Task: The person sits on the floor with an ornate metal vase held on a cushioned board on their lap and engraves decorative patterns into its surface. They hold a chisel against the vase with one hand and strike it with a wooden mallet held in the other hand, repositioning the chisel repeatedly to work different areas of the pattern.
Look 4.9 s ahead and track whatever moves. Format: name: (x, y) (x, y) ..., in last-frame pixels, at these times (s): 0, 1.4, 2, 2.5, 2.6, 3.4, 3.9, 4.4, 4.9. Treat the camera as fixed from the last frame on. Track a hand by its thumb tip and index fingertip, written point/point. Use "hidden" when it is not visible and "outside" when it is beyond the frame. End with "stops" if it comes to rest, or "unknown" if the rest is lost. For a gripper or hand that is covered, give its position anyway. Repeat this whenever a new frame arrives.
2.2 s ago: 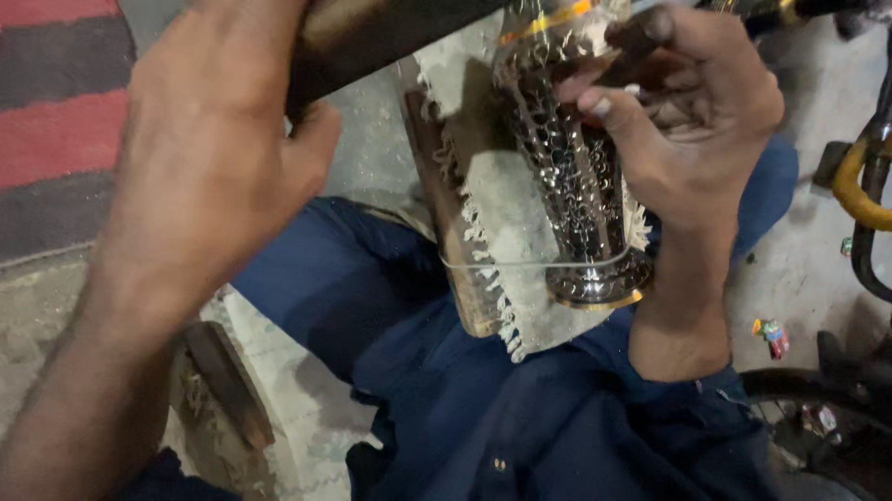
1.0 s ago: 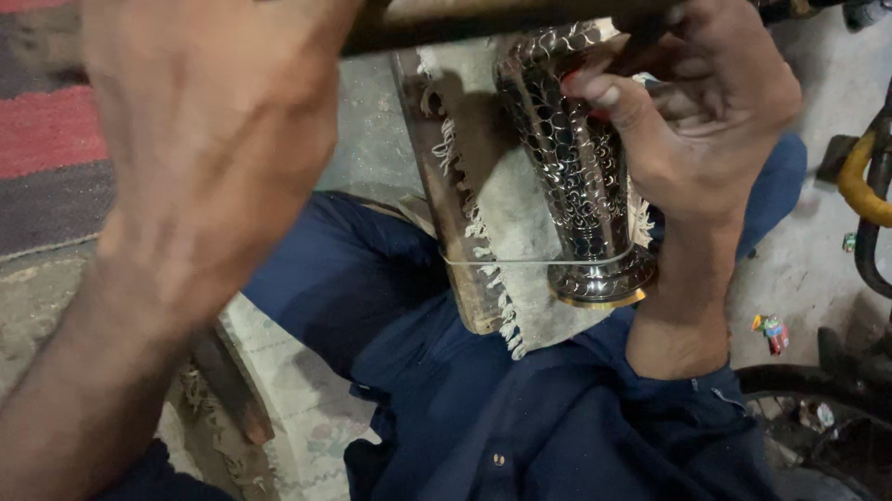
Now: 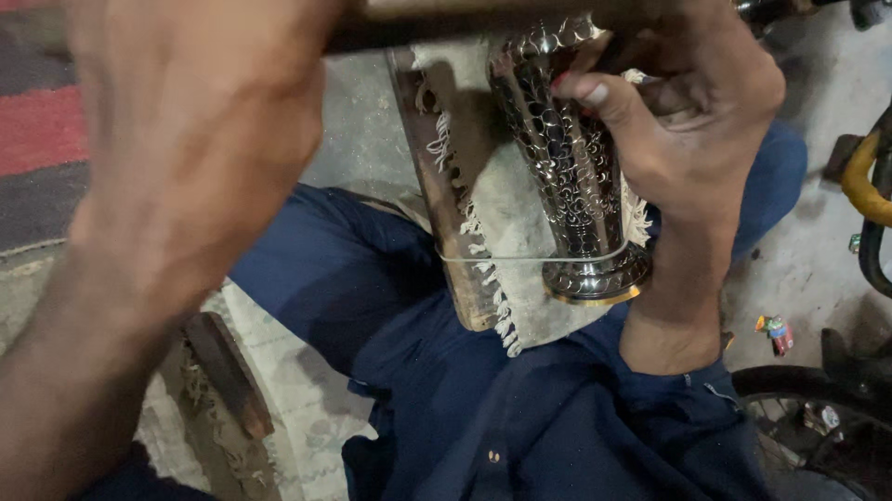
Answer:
wooden mallet: (418, 19) (401, 35) (364, 45) (416, 28) (384, 28) (322, 2) (439, 14) (423, 10) (276, 66)
dark metal chisel: (610, 56) (593, 55) (607, 47) (613, 44) (612, 43) (611, 43) (605, 46) (608, 43) (688, 27)
left hand: (295, 76)/(290, 48) (311, 95)/outside (312, 122)/(298, 10) (319, 87)/outside (317, 70)/outside (311, 77)/outside (306, 81)/outside (296, 91)/outside (429, 179)/(395, 111)
right hand: (585, 72)/(625, 18) (587, 93)/(594, 54) (586, 81)/(623, 27) (595, 77)/(624, 6) (598, 76)/(624, 11) (589, 76)/(614, 24) (587, 78)/(609, 17) (591, 71)/(626, 9) (659, 52)/(692, 4)

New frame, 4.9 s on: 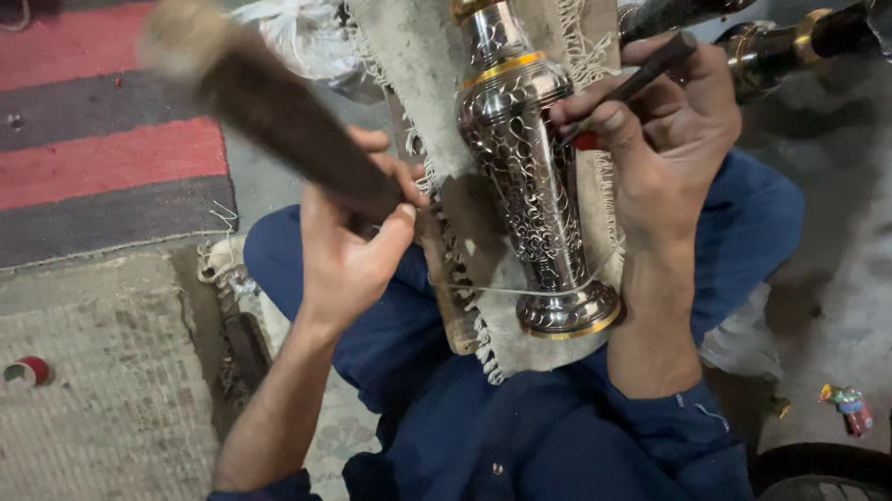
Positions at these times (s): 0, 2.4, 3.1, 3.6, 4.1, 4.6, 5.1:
wooden mallet: (279, 118) outside outside outside outside outside outside
dark metal chisel: (630, 86) (604, 87) (598, 87) (593, 88) (588, 87) (596, 77) (646, 53)
left hand: (405, 210)/(375, 153) (392, 28)/outside (357, 3)/outside outside (371, 2)/outside outside outside
right hand: (600, 109)/(638, 66) (566, 104)/(617, 68) (564, 104)/(612, 60) (564, 105)/(602, 61) (562, 108)/(599, 52) (572, 92)/(600, 49) (612, 72)/(633, 38)

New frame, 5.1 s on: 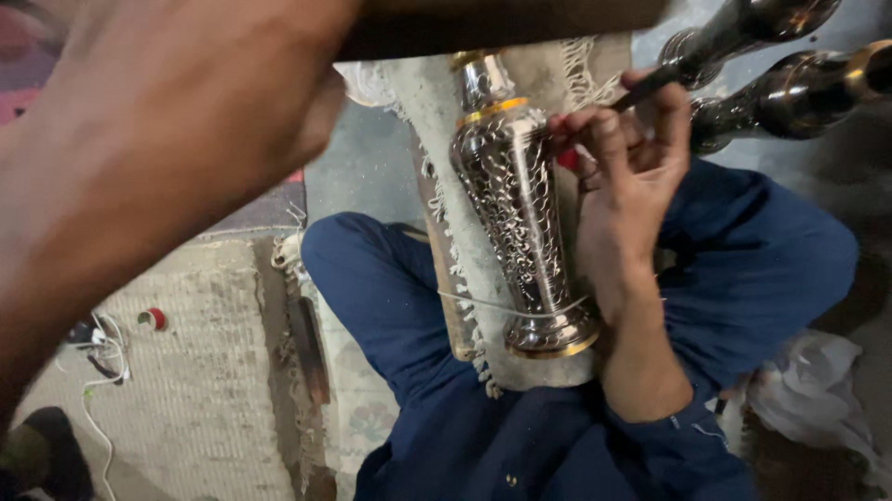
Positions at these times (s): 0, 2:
wooden mallet: (474, 24) (512, 60)
dark metal chisel: (630, 97) (579, 139)
left hand: (321, 72)/(335, 6) (361, 98)/(363, 82)
right hand: (593, 116)/(622, 82) (563, 150)/(595, 110)

